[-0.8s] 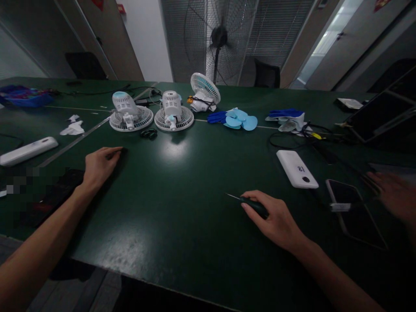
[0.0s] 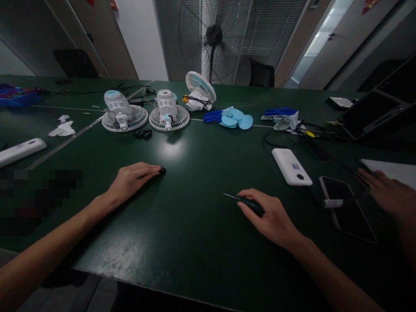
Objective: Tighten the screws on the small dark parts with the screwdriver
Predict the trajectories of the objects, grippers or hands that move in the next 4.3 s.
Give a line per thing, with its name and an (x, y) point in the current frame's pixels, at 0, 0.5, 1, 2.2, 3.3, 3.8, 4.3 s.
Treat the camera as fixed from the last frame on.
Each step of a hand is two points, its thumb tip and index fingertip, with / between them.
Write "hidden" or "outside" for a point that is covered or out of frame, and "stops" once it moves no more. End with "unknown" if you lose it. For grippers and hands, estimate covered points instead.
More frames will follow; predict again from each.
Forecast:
dark green screwdriver: (248, 204) (242, 216) (235, 213) (230, 215) (229, 213) (235, 220) (236, 220)
small dark plastic part: (161, 171) (213, 211) (212, 209) (210, 209) (204, 207) stops
left hand: (157, 177)/(162, 172) (204, 216)/(216, 215) (206, 216)/(217, 214) (207, 215)/(215, 210) (207, 214)/(216, 203) (207, 214)/(215, 206) (207, 213)/(214, 201)
right hand: (243, 205)/(238, 197) (239, 221)/(233, 212) (238, 218)/(231, 212) (230, 221)/(224, 213) (224, 217)/(221, 211) (233, 221)/(224, 209) (231, 221)/(223, 208)

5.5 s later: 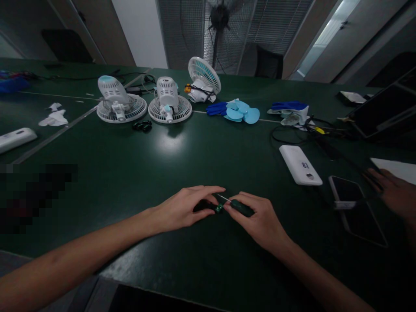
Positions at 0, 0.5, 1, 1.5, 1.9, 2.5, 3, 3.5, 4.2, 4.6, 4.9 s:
dark green screwdriver: (238, 205) (241, 205) (254, 200) stops
small dark plastic part: (209, 206) (209, 206) (212, 205) (168, 175) (143, 158) (98, 147) stops
left hand: (212, 215)/(226, 190) (211, 215)/(226, 188) (212, 211)/(220, 193) (218, 240)/(232, 211) (141, 169)/(144, 156) (102, 152)/(99, 145) (88, 151)/(98, 144) (87, 143)/(86, 138) (95, 150)/(95, 145) (97, 150)/(93, 146) (97, 151)/(91, 146)
right hand: (227, 207)/(225, 206) (231, 207)/(226, 203) (244, 201)/(237, 195) (250, 200)/(243, 194) stops

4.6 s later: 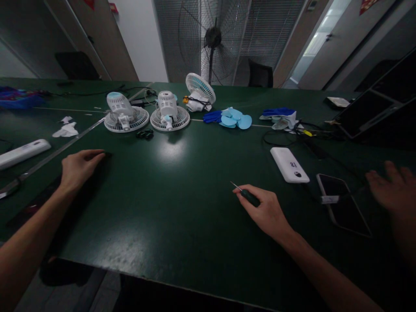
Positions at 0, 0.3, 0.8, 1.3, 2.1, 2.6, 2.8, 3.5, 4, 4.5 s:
dark green screwdriver: (247, 196) (247, 196) (247, 196) (246, 196) (246, 196) (246, 197) (244, 197) (239, 210) (237, 210) (235, 209)
small dark plastic part: (106, 154) (106, 154) (106, 154) (106, 154) (108, 153) (111, 153) (112, 153) (204, 202) stops
right hand: (240, 197)/(234, 192) (240, 197)/(234, 192) (240, 197)/(234, 193) (240, 198)/(234, 193) (240, 198)/(234, 194) (240, 198)/(233, 193) (239, 198)/(233, 192) (234, 213)/(230, 207) (232, 214)/(228, 208) (231, 212)/(226, 206)

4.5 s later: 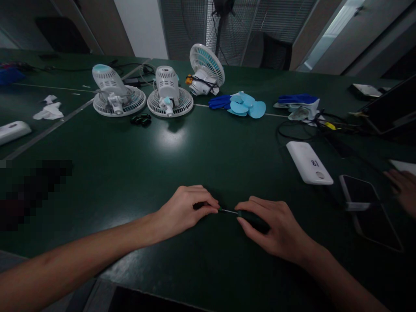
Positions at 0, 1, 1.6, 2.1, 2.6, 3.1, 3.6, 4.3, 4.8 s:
dark green screwdriver: (248, 217) (244, 210) (252, 214) (249, 215) (246, 215) (242, 214) (248, 213) (254, 208) (255, 209)
small dark plastic part: (208, 205) (209, 204) (208, 205) (208, 205) (207, 206) (208, 207) (216, 212) (205, 197) (94, 135)
left hand: (217, 211)/(220, 211) (216, 210)/(218, 206) (217, 211)/(224, 206) (217, 211)/(223, 207) (217, 211)/(222, 207) (217, 208)/(222, 208) (212, 198)/(215, 199) (186, 202)/(203, 194) (95, 139)/(92, 133)
right hand: (243, 219)/(236, 211) (238, 213)/(233, 210) (244, 215)/(238, 209) (244, 216)/(235, 208) (240, 216)/(231, 209) (235, 214)/(227, 207) (240, 212)/(232, 205) (247, 209)/(240, 203) (247, 210)/(240, 203)

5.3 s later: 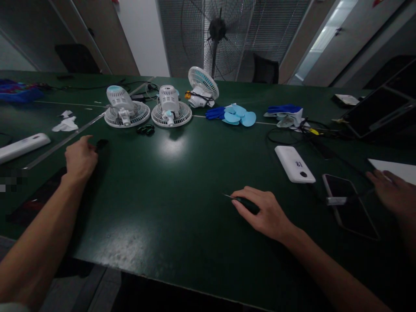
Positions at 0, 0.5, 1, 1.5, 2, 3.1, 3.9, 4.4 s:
small dark plastic part: (102, 144) (102, 144) (102, 144) (102, 144) (102, 144) (102, 144) (104, 143) (133, 158)
left hand: (95, 152)/(92, 137) (100, 149)/(89, 137) (107, 143)/(96, 131) (106, 139)/(93, 128) (97, 139)/(84, 130) (106, 141)/(97, 132) (106, 141)/(98, 136) unknown

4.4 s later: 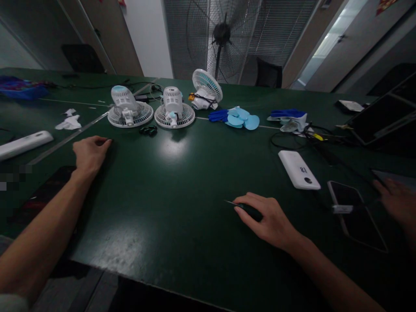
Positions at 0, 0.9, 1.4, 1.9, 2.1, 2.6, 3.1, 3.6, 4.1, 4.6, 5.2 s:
dark green screwdriver: (246, 209) (244, 211) (241, 212) (241, 212) (240, 211) (241, 204) (249, 200) stops
small dark plastic part: (135, 158) (218, 205) (215, 204) (213, 205) (213, 205) (215, 204) (213, 203) (218, 192) (105, 150) (97, 151) (97, 150)
right hand: (240, 210)/(234, 205) (238, 214)/(234, 208) (235, 214)/(231, 208) (235, 213)/(230, 207) (235, 212)/(230, 207) (235, 206)/(231, 199) (242, 201)/(239, 196) stops

